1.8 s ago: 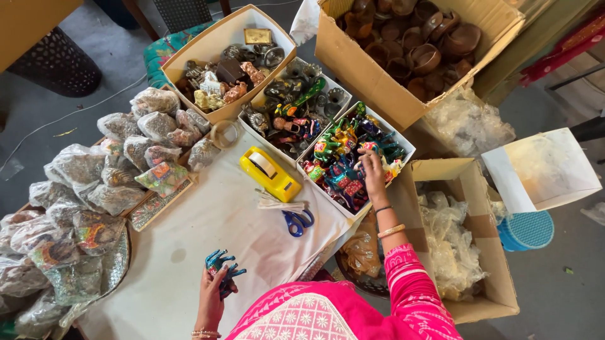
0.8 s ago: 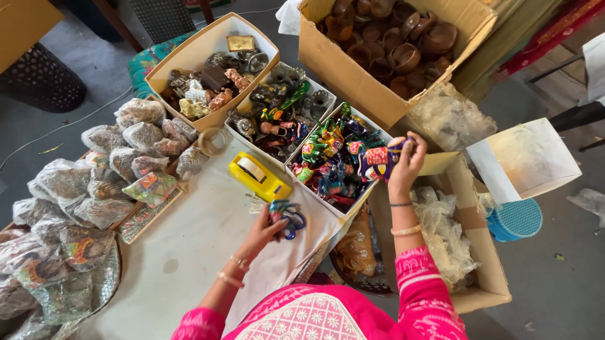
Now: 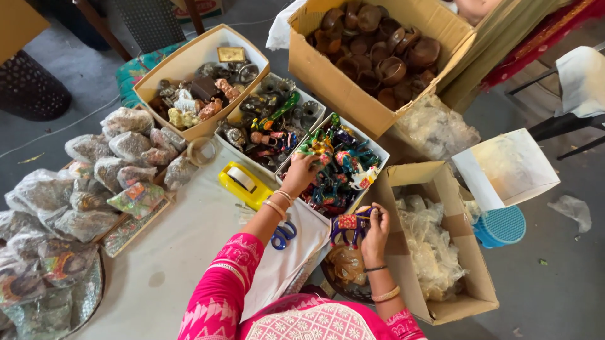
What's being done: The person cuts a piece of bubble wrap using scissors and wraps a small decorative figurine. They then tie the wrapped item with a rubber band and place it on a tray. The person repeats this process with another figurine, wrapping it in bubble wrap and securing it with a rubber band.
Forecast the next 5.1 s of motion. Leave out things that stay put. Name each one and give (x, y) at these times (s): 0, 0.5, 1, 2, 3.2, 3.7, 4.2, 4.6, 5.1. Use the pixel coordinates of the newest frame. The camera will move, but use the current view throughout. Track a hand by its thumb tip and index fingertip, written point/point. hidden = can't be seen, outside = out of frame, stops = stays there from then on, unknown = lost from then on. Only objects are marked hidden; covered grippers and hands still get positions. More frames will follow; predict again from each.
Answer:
purple painted horse figurine: (351, 225) (290, 231) (202, 315) (181, 306) (195, 290) (185, 287) (178, 279) (178, 279) (180, 272)
small white cloth: (253, 217) (253, 217) hidden hidden (213, 252) (210, 287) (208, 250) (213, 264) (197, 270)
left hand: (318, 167)/(318, 157) (273, 233)/(275, 218) (207, 307)/(212, 298) (165, 292)/(183, 273) (192, 274)/(204, 267) (192, 273)/(196, 268) (175, 272)/(178, 262) (169, 271)/(179, 267) (177, 264)/(191, 258)
right hand: (376, 210)/(374, 205) (315, 205)/(311, 202) (242, 234)/(233, 218) (172, 298)/(153, 286) (207, 229)/(201, 236) (204, 271)/(217, 274) (216, 248)/(205, 252) (220, 263)/(212, 261) (210, 277)/(201, 271)

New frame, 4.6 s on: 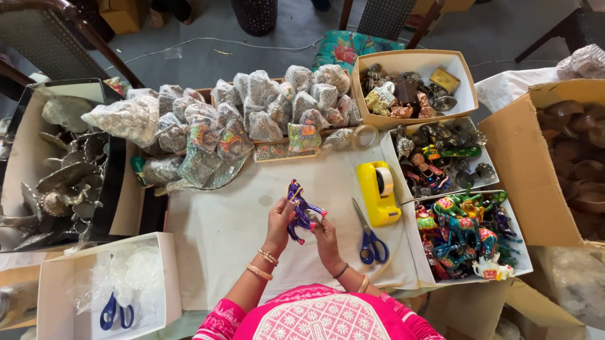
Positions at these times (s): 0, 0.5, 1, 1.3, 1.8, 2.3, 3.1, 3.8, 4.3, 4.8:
purple painted horse figurine: (302, 212) (305, 208) (304, 196) (305, 202) (297, 187) (292, 182) (285, 174) stops
small white cloth: (315, 219) (321, 218) (302, 220) (317, 228) (340, 202) (347, 204) (356, 198) (339, 194) stops
blue-handled scissors: (115, 311) (115, 311) (115, 311) (115, 311) (115, 311) (115, 311) (115, 311) (119, 285) (126, 300) (126, 300)
clear bubble wrap sheet: hidden hidden hidden hidden hidden hidden (149, 261) (149, 261) (162, 261) (208, 220)
left hand: (288, 198)/(295, 201) (296, 198)/(306, 202) (296, 193)/(303, 196) (298, 194)/(300, 189) (303, 189)/(295, 181) (291, 188)/(282, 171) (226, 288)/(213, 278) (124, 277)/(121, 278) (150, 276)/(146, 267) (168, 273)/(161, 265)
right hand: (314, 222)/(308, 215) (317, 228)/(312, 218) (305, 231)/(303, 223) (315, 237)/(314, 228) (330, 222)/(341, 202) (338, 215)/(349, 202) (349, 211)/(357, 195) (291, 212)/(289, 204) (167, 274)/(146, 254) (212, 209)/(207, 203)

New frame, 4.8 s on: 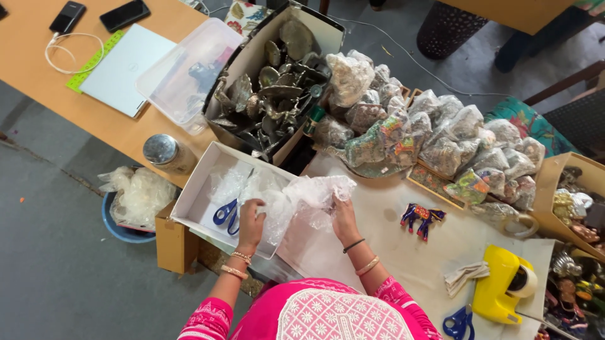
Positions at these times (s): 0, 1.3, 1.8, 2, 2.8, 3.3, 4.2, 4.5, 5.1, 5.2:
blue-handled scissors: (230, 212) (231, 202) (220, 199) (253, 204) (246, 199) stops
clear bubble wrap sheet: (317, 196) (324, 239) (331, 249) (328, 248) (355, 242) (372, 237) (378, 231) (374, 231) (393, 234) (395, 233)
left hand: (264, 214)/(263, 204) (230, 215)/(225, 198) (221, 205)/(219, 186) (242, 203)/(250, 199) (363, 236)/(361, 216) (355, 210)/(359, 205) (352, 225)/(351, 223) (350, 214)/(347, 213) (388, 251)/(397, 239) (391, 253)/(400, 240)
right hand: (334, 194)/(332, 186) (340, 224)/(339, 209) (350, 234)/(350, 227) (346, 233)/(345, 227) (365, 230)/(367, 219) (405, 238)/(399, 239) (369, 266)/(376, 251) (381, 267)/(381, 264) (401, 263)/(401, 256) (403, 263)/(403, 255)

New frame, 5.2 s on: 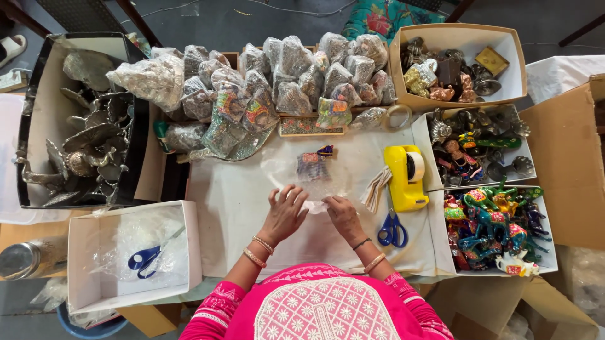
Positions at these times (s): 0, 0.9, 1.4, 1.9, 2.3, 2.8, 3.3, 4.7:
clear bubble wrap sheet: (307, 187) (322, 176) (308, 197) (304, 193) (302, 196) (298, 201) stops
left hand: (306, 210)/(306, 194) (273, 192)/(274, 191) (263, 208)/(263, 204) (290, 228)/(288, 200) (282, 220)/(279, 212) (304, 216)/(297, 189) (347, 214)/(345, 207) (220, 201)/(199, 194)
right hand: (328, 207)/(324, 201) (357, 201)/(358, 199) (350, 218)/(347, 213) (324, 231)/(327, 227) (322, 227)/(332, 228) (308, 218)/(314, 192) (314, 217)/(315, 200) (309, 215)/(312, 192)

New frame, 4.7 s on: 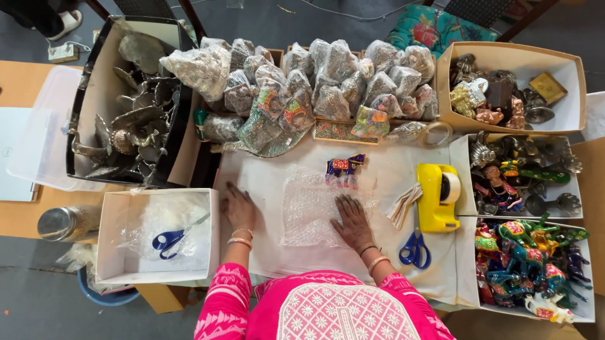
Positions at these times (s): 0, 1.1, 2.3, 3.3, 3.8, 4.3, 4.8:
purple painted horse figurine: (343, 167) (337, 167) (334, 202) (357, 212) (339, 188) (327, 200) (331, 197)
clear bubble wrap sheet: (320, 210) (320, 210) (315, 185) (330, 200) stops
left hand: (246, 193)/(227, 183) (315, 229)/(327, 215) (324, 203)/(328, 187) (319, 209)/(323, 171) (317, 202)/(322, 173) (316, 201)/(319, 176) (308, 197)/(318, 177)
right hand: (331, 220)/(338, 197) (345, 167)/(355, 152) (352, 188)/(347, 182) (373, 199)/(376, 188) (336, 192)/(340, 186) (323, 219)/(324, 190) (327, 209)/(340, 185)

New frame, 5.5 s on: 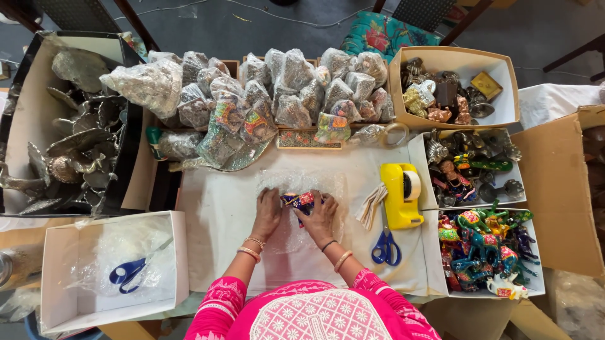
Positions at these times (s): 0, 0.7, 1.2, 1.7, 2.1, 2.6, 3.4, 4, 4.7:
left hand: (278, 206)/(277, 188) (288, 189)/(286, 185) (301, 213)/(302, 200) (303, 207)/(302, 199) (300, 209)/(301, 201) (301, 211)/(305, 201) (303, 212)/(315, 202) stops
right hand: (296, 210)/(313, 190) (305, 210)/(313, 192) (307, 207)/(313, 191) (298, 181)/(303, 159) (306, 199)/(306, 197) (314, 220)/(308, 208) (328, 205)/(333, 202) (319, 204)/(325, 196) (317, 216)/(314, 202)

